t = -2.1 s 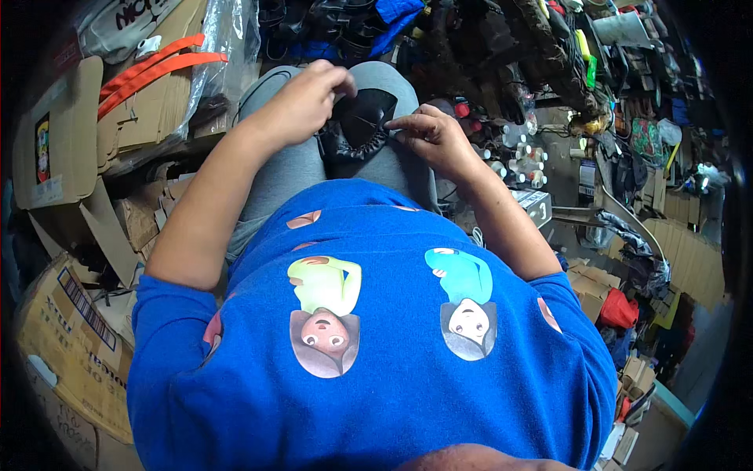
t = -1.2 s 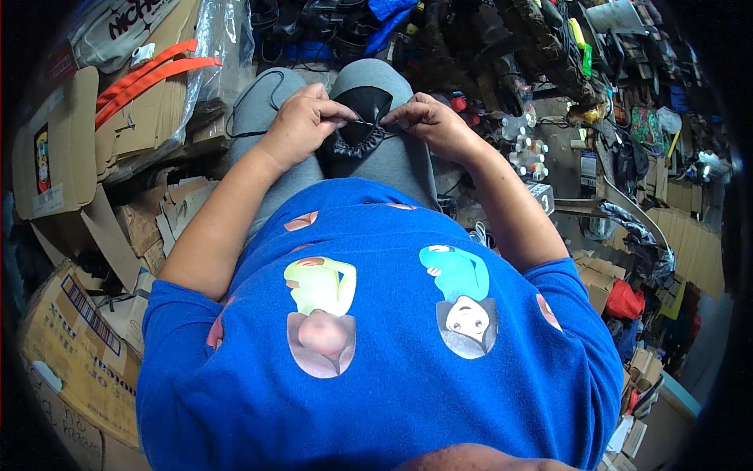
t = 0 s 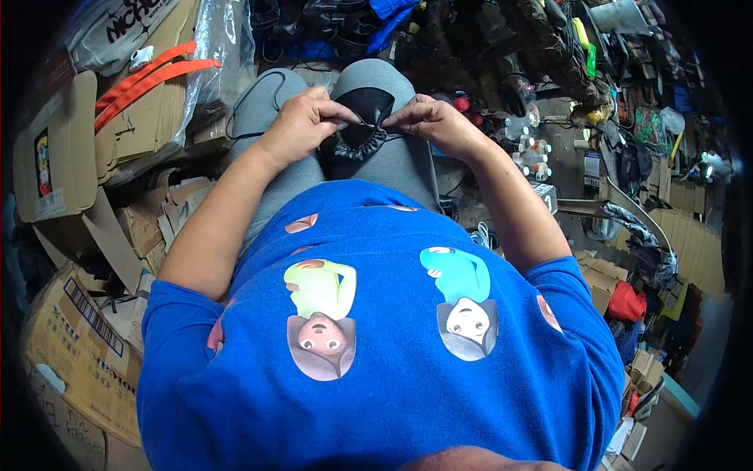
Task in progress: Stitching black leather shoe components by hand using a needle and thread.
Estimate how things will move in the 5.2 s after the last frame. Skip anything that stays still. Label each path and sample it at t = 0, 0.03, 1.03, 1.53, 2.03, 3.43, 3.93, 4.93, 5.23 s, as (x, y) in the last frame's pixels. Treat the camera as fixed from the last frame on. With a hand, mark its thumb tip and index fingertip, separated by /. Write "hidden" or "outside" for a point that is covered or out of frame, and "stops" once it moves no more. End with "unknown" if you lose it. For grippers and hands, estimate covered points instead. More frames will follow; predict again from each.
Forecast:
long black thread: (261, 86) (261, 86) (259, 96) (263, 95) (402, 140) (388, 179) (327, 141) (337, 135) (330, 138)
metal sewing needle: (376, 126) (376, 126) (363, 122) (361, 122) hidden hidden hidden hidden hidden
metal sewing needle: (364, 124) (363, 124) (383, 126) (388, 122) hidden hidden hidden hidden hidden
left hand: (340, 129)/(355, 120) (341, 129)/(355, 121) (352, 125)/(359, 115) (349, 125)/(344, 120) (356, 128)/(357, 124) (260, 251)/(329, 238) (257, 187)/(251, 175) (269, 159)/(260, 157) (268, 135)/(273, 107)
right hand: (401, 128)/(386, 124) (401, 128)/(387, 124) (390, 134)/(381, 120) (395, 125)/(401, 124) (429, 136)/(431, 135) (393, 93)/(361, 87) (427, 148)/(419, 138) (410, 136)/(419, 145) (441, 120)/(427, 105)

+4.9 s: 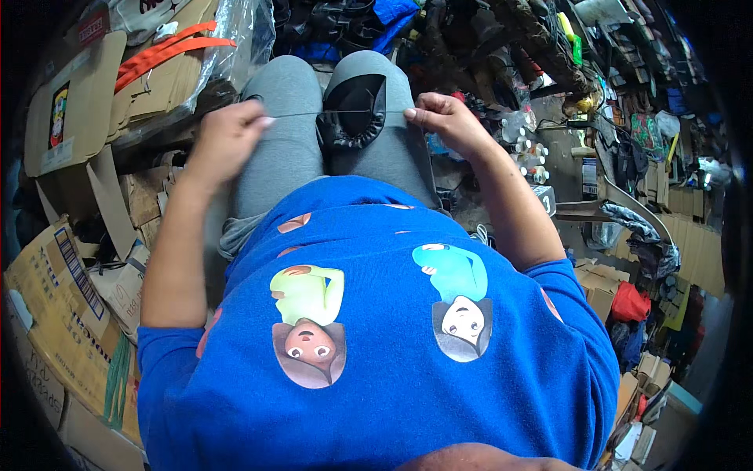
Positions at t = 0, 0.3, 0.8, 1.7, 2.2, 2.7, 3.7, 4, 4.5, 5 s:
long black thread: (335, 113) (328, 115) (385, 113) (383, 126) (398, 118) (404, 110) (407, 123) (403, 118) (396, 136) (399, 119)
metal sewing needle: hidden hidden hidden hidden hidden hidden hidden hidden (400, 125) (417, 83)
left hand: (269, 129)/(261, 128) (271, 101)/(277, 78) (369, 112)/(366, 102) (357, 119)/(377, 113) (350, 118)/(349, 104) (319, 52)/(340, 64) (349, 143)/(355, 126) (356, 100)/(363, 84) (388, 107)/(377, 99) (372, 97)/(375, 95)
right hand: (404, 114)/(413, 125) (434, 100)/(420, 88) (402, 106)/(394, 101) (395, 123)/(393, 123) (402, 121)/(399, 112) (456, 67)/(440, 79) (385, 100)/(395, 93) (388, 90)/(400, 91) (409, 132)/(423, 143) (442, 106)/(428, 92)

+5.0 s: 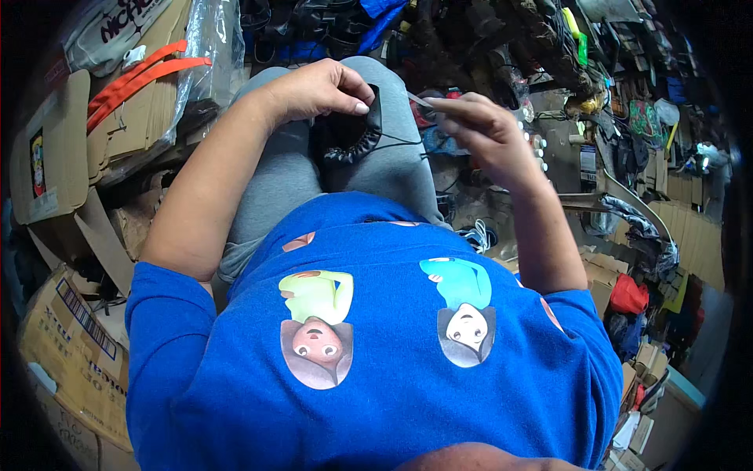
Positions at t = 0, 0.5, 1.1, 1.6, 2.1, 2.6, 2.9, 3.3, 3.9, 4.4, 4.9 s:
long black thread: (400, 141) (399, 141) (393, 143) (395, 141) (400, 140) (393, 138) (356, 111) (399, 138) (400, 138) (393, 135) (392, 130)
metal sewing needle: (419, 100) (390, 124) (386, 131) (383, 122) (379, 118) (371, 121) (368, 117) (375, 122) (376, 122) (365, 119) (354, 120)
metal sewing needle: hidden hidden hidden hidden hidden (349, 118) (346, 114) (360, 120) (367, 121) (381, 120) (393, 121)
left hand: (370, 112)/(372, 106) (359, 119)/(377, 111) (358, 118)/(377, 111) (370, 114)/(380, 109) (371, 114)/(382, 108) (319, 125)/(336, 116) (323, 123)/(335, 112) (334, 125)/(348, 118) (349, 124)/(362, 116) (354, 126)/(356, 116) (336, 122)/(329, 116)
right hand: (447, 126)/(432, 110) (421, 136)/(404, 124) (414, 144)/(398, 129) (410, 132)/(393, 122) (404, 129)/(389, 120) (405, 140)/(387, 126) (405, 143)/(386, 125) (407, 125)/(385, 118) (400, 131)/(383, 119) (385, 126)/(380, 116) (400, 121)/(400, 116)

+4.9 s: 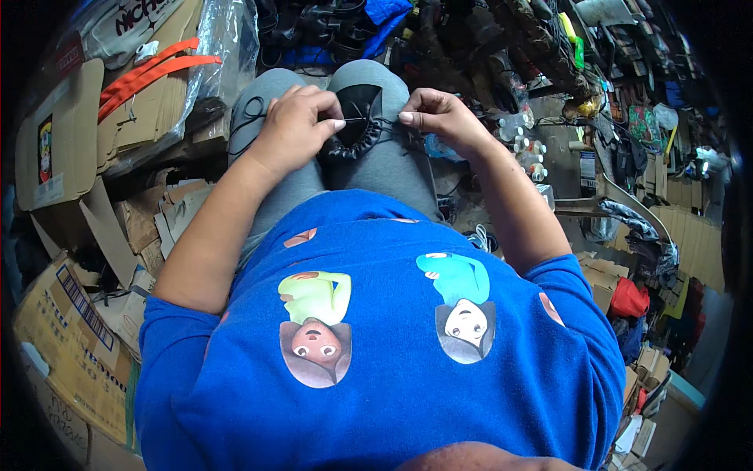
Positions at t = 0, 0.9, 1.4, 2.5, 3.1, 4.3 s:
long black thread: (391, 130) (396, 137) (318, 119) (326, 130) stops
left hand: (337, 122)/(330, 116) (343, 122)/(348, 115) (232, 116)/(234, 115) (311, 183)/(305, 175) (191, 183)/(177, 181) (228, 142)/(230, 146)
right hand: (399, 121)/(399, 117) (399, 118)/(398, 113) (435, 79)/(432, 84) (461, 74)/(404, 84) (501, 103)/(488, 103) (416, 111)/(410, 119)

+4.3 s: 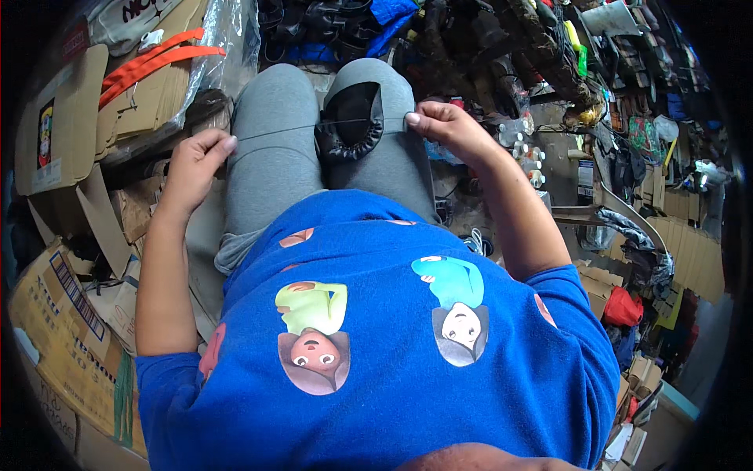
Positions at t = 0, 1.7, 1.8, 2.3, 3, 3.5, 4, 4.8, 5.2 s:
long black thread: (329, 122) (384, 124) (381, 125) (378, 121) (355, 108) (364, 116) (270, 110) (401, 135) (268, 80)
left hand: (230, 134)/(231, 137) (369, 124)/(379, 115) (367, 125)/(380, 116) (360, 115)/(368, 107) (290, 73)/(301, 73) (284, 64)/(292, 86) (343, 165)/(349, 136) (360, 105)/(367, 94) (381, 116)/(374, 108)
right hand: (420, 112)/(413, 121) (405, 134)/(395, 128) (404, 128)/(397, 129) (400, 124)/(388, 116) (427, 74)/(418, 80) (452, 89)/(437, 108) (377, 111)/(375, 90) (478, 120)/(478, 116) (390, 138)/(400, 138)

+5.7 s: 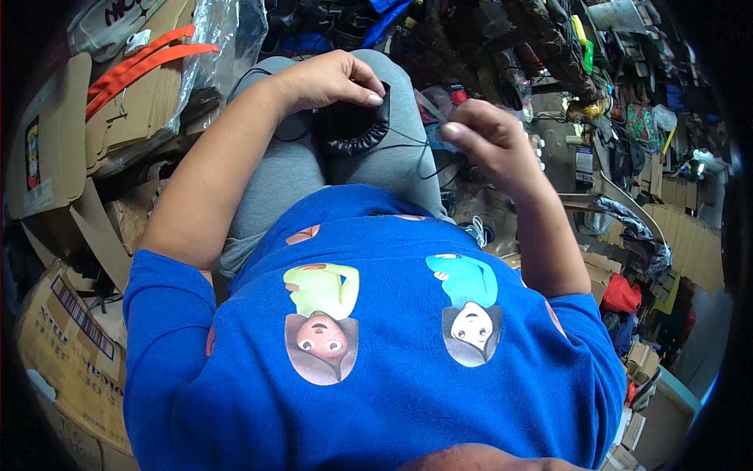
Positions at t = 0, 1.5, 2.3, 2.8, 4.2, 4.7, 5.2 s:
long black thread: (406, 141) (417, 185) (424, 178) (423, 183) (424, 171) (424, 182) (421, 178)
metal sewing needle: (431, 110) (394, 127) (392, 118) (397, 127) (389, 114) (392, 127) (386, 119)
left hand: (381, 105)/(381, 100) (373, 110)/(386, 106) stops
right hand: (442, 132)/(448, 135) (410, 131)/(401, 122) (417, 129)/(405, 122) (416, 133)/(403, 122) (413, 122)/(400, 115) (416, 141)/(400, 121) (414, 135)/(400, 121)

